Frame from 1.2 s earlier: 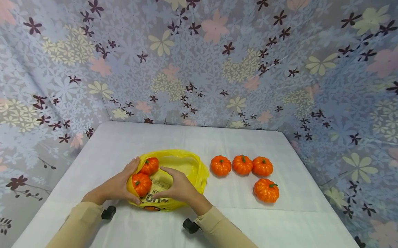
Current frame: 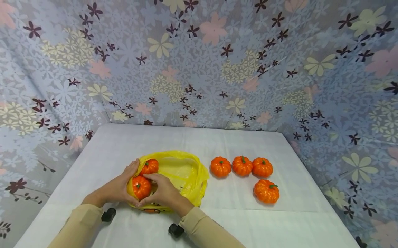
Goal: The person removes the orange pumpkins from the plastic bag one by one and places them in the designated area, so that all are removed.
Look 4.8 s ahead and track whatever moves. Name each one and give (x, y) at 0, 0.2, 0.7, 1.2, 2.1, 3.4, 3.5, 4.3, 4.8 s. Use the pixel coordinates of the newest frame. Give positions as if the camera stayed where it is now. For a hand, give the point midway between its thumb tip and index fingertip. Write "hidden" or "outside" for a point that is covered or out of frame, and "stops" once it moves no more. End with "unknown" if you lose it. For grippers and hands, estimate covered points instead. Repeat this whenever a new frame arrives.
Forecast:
small orange pumpkin: (141, 187) (142, 188) (142, 188) (145, 185) (157, 170) (190, 167) (192, 168) (207, 175) (224, 182)
right hand: (146, 187) (146, 189) (145, 189) (150, 183) (167, 168) (197, 165) (199, 165) (216, 173) (232, 180)

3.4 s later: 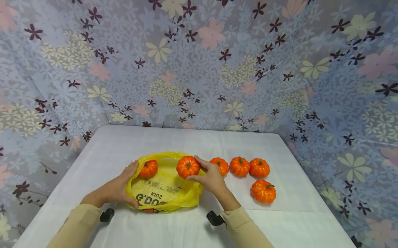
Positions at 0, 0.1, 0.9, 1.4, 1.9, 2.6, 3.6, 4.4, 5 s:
small orange pumpkin: (188, 167) (190, 168) (205, 175) (221, 182) (233, 187) (240, 187) stops
right hand: (196, 165) (197, 166) (214, 174) (230, 180) (240, 184) (245, 185) (249, 176) (231, 169) (216, 168)

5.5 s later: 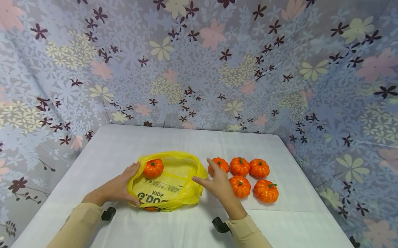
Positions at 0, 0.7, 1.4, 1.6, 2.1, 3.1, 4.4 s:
right hand: (205, 167) (192, 167) (177, 168) (173, 169) (164, 166) (159, 166) (165, 165)

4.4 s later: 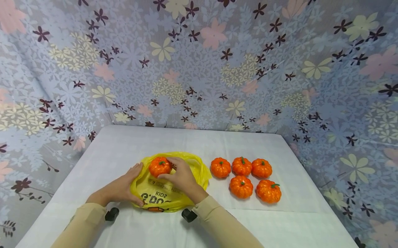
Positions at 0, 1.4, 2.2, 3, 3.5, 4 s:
small orange pumpkin: (160, 167) (194, 166) (211, 173) (216, 183) stops
right hand: (167, 166) (201, 165) (219, 173) (224, 183) stops

